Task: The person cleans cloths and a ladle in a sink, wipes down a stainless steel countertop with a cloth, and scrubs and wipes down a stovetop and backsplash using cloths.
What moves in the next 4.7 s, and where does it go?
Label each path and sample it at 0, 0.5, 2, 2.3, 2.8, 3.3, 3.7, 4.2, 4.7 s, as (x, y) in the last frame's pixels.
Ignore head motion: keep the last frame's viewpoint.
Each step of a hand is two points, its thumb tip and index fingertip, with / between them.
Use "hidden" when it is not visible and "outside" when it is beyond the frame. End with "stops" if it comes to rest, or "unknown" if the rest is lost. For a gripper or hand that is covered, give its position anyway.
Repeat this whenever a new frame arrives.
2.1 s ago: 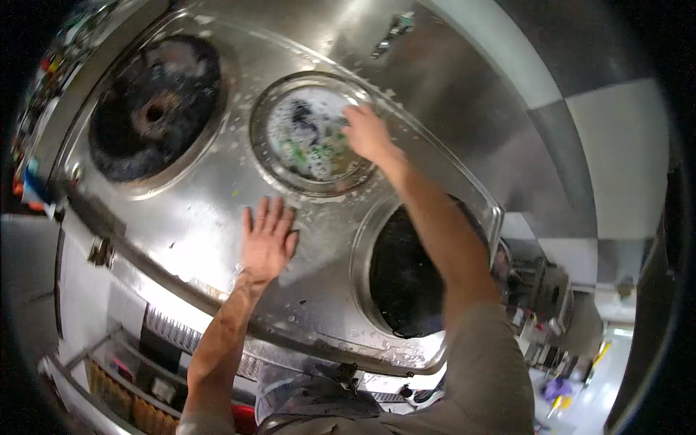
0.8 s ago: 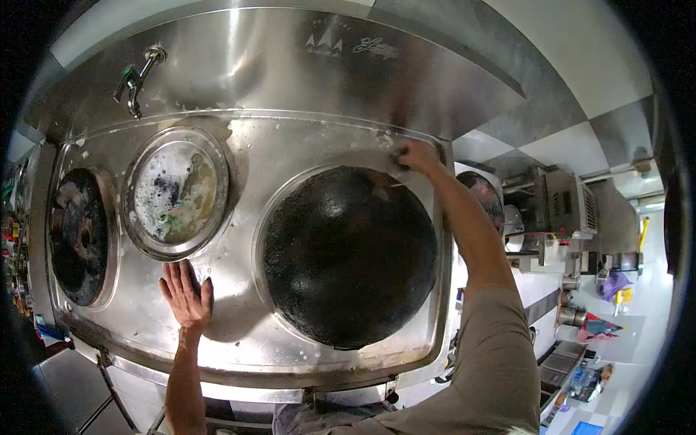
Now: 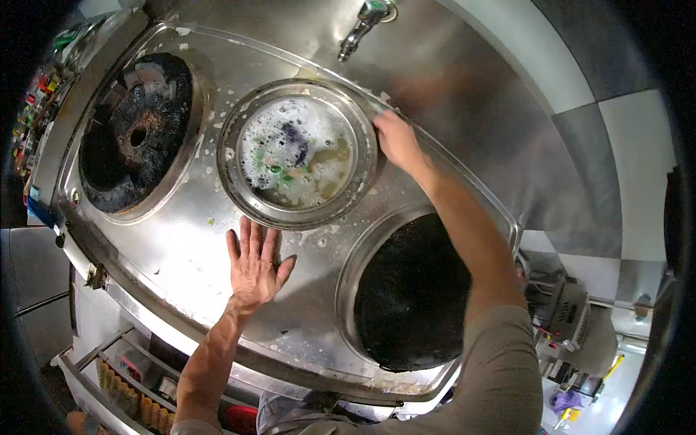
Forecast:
dark steel wool scourer: (381, 123) (352, 223) (261, 245) (309, 316) (304, 324) (330, 321) (309, 341) (252, 344) (140, 278)
left hand: (290, 261)/(271, 223) (289, 259)/(276, 225) (205, 311)/(205, 307) (220, 332)/(219, 330) (248, 356)/(245, 353) (244, 357)/(241, 357) (240, 355)/(237, 355) (215, 365)/(206, 358) (148, 327)/(137, 320)
right hand: (374, 131)/(378, 125) (354, 236)/(358, 224) (254, 257)/(257, 242) (296, 328)/(292, 316) (302, 334)/(294, 322) (337, 331)/(326, 324) (318, 355)/(313, 349) (261, 358)/(256, 352) (139, 282)/(144, 280)

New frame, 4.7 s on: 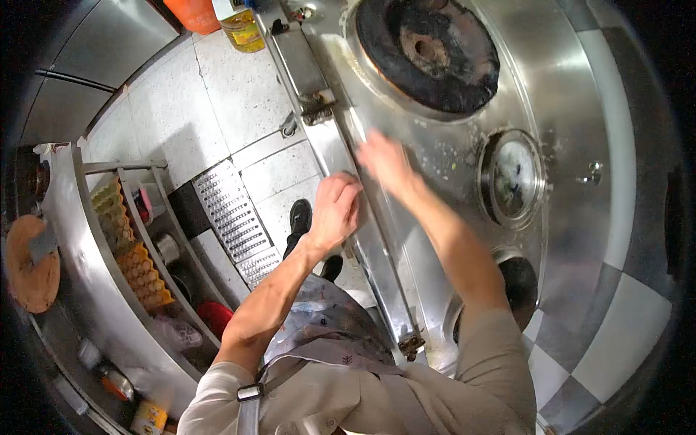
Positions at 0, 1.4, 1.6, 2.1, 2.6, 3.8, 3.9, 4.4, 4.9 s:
dark steel wool scourer: (367, 151) (419, 138) (477, 134) (467, 217) (524, 184) (521, 248) (520, 240) (544, 216) (538, 250)
left hand: (353, 199)/(361, 187) (366, 179)/(372, 170) (367, 179)/(371, 168) (415, 174)/(427, 164) (448, 162)/(457, 144) (446, 166)/(455, 149) stops
right hand: (362, 152)/(367, 155) (407, 132)/(414, 136) (463, 121)/(463, 125) (463, 214)/(471, 211) (523, 179)/(529, 181) (525, 243)/(522, 246) (522, 237)/(520, 239) (551, 209)/(546, 209) (545, 250)/(543, 256)

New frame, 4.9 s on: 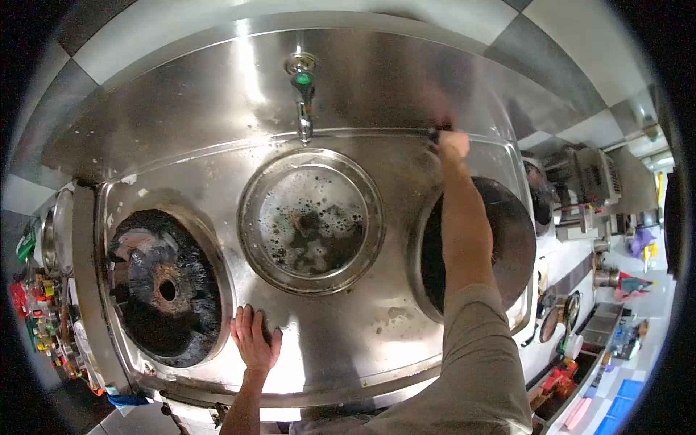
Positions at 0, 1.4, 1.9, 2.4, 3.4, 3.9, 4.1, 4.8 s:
dark steel wool scourer: (437, 138) (260, 246) (278, 180) (235, 225) (161, 165) (158, 168) (109, 188) (107, 195)
left hand: (276, 329)/(258, 313) (270, 344)/(261, 327) (178, 372)/(171, 364) (120, 324)/(115, 307) stops
right hand: (441, 128)/(448, 130) (255, 249)/(261, 231) (269, 180)/(280, 159) (237, 219)/(234, 206) (157, 182)/(158, 169) (154, 173)/(161, 167) (108, 188)/(115, 186) (109, 199)/(112, 193)

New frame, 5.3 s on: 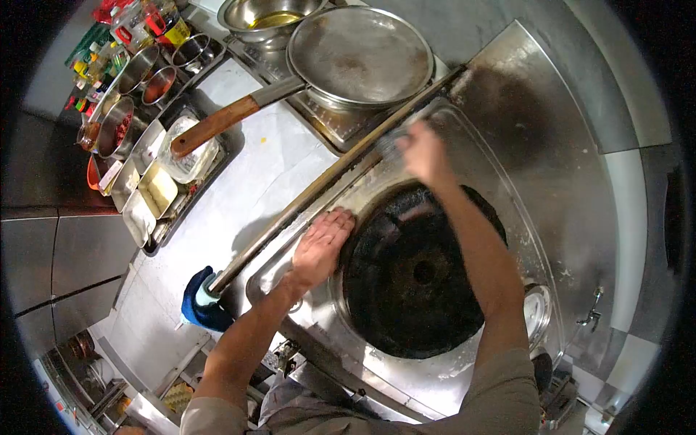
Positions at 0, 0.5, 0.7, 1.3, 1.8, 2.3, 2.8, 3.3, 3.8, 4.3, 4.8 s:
dark steel wool scourer: (396, 144) (408, 144) (371, 168) (409, 165) (368, 173) (298, 247) (316, 235) (331, 250) (412, 162) (466, 166) (504, 229)
left hand: (334, 242)/(351, 219) (334, 242)/(350, 219) (333, 245)/(349, 224) (314, 311)/(325, 298) (297, 331)/(301, 321) (279, 341)/(280, 333) (277, 351)/(278, 346) (285, 350)/(286, 346) (293, 335)/(295, 329) (333, 262)/(343, 240) (335, 256)/(346, 233)
right hand: (398, 136)/(405, 132) (410, 143)/(417, 138) (369, 179)/(374, 181) (389, 176)/(392, 175) (358, 184)/(361, 191) (284, 255)/(291, 257) (300, 242)/(306, 249) (322, 279)/(326, 262) (410, 165)/(422, 171) (468, 166)/(472, 164) (500, 218)/(501, 218)

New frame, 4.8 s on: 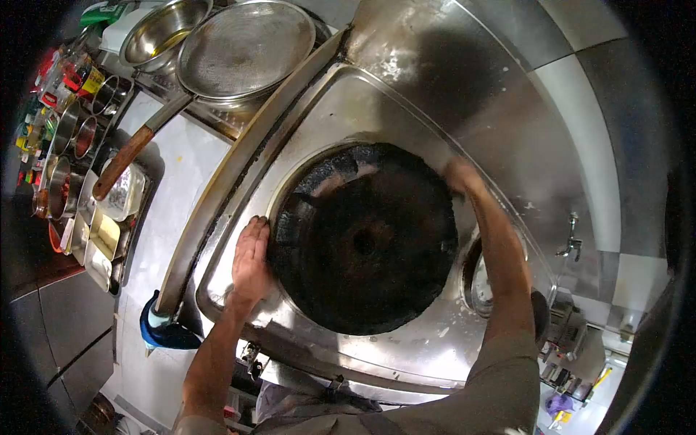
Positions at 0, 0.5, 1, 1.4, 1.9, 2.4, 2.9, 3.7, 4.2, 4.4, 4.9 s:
dark steel wool scourer: (448, 177) (433, 137) (449, 193) (448, 151) (457, 185) (389, 323) (276, 298) (261, 206) (219, 248) (253, 183) (270, 284)
left hand: (262, 250)/(264, 224) (263, 250)/(270, 225) (264, 250)/(266, 228) (265, 247)/(268, 226) (265, 249)/(270, 230) (261, 251)/(266, 231) (272, 338)/(267, 327) (274, 351)/(272, 344) stops
right hand: (440, 167)/(442, 167) (434, 138)/(431, 134) (453, 187)/(454, 182) (453, 151)/(456, 153) (469, 184)/(468, 175) (400, 324)/(401, 319) (281, 314)/(280, 304) (256, 216)/(260, 204) (216, 256)/(213, 251) (253, 181)/(253, 175) (272, 288)/(275, 278)

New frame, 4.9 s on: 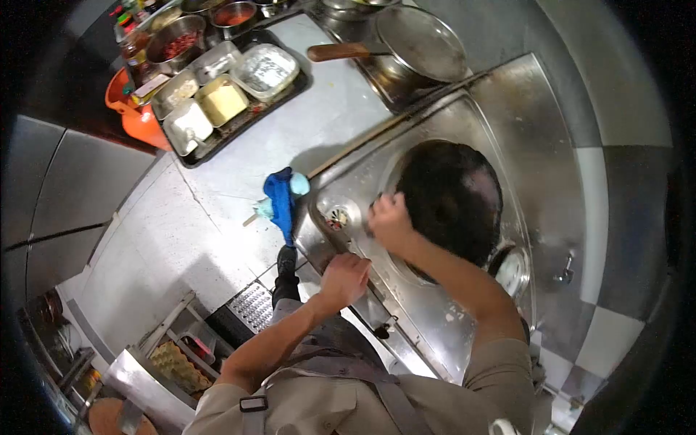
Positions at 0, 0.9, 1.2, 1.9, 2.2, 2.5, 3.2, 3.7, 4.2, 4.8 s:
dark steel wool scourer: (374, 214) (409, 286) (469, 271) (473, 334) (453, 334) (470, 321) (497, 246) (498, 237) (476, 311) (500, 316)
left hand: (366, 270)/(367, 265) (371, 268)/(374, 265) (365, 270)/(367, 263) (455, 313)/(465, 286) (458, 320)/(468, 302) (448, 338)/(458, 323) (455, 327)/(462, 313) (457, 326)/(462, 313) (453, 326)/(460, 316) (461, 310)/(472, 296)
right hand: (375, 217)/(380, 211) (416, 289)/(420, 284) (464, 278)/(467, 274) (477, 337)/(479, 334) (462, 334)/(463, 330) (473, 324)/(475, 323) (492, 258)/(495, 253) (491, 249)/(492, 248) (479, 316)/(483, 314) (498, 317)/(499, 316)

